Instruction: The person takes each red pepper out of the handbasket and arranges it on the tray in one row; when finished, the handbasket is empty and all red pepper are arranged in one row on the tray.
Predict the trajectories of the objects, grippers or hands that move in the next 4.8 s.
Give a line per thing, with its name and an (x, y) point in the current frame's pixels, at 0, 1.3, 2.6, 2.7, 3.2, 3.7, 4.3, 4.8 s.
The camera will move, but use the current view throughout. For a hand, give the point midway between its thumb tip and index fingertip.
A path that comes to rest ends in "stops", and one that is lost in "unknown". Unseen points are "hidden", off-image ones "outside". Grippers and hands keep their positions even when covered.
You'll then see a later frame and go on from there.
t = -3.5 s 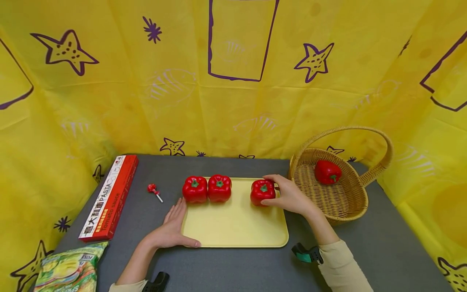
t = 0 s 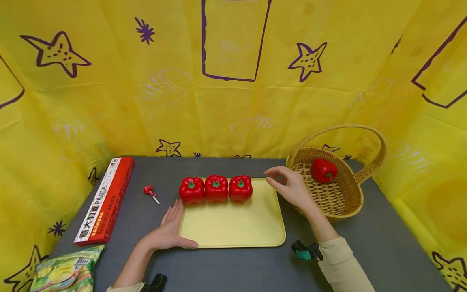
right hand: (264, 178) (307, 169) (319, 166) (320, 166) (324, 170) (319, 175) (317, 176) (315, 176)

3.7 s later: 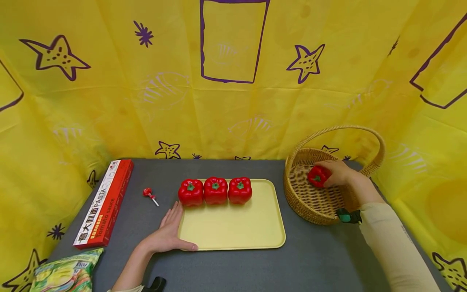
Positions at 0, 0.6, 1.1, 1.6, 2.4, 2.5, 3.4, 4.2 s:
red bell pepper: (319, 176) (318, 178) (317, 177) (314, 178) (307, 182) (307, 182) (305, 177) (286, 178)
right hand: (319, 176) (316, 177) (314, 177) (312, 178) (308, 182) (309, 182) (307, 177) (286, 180)

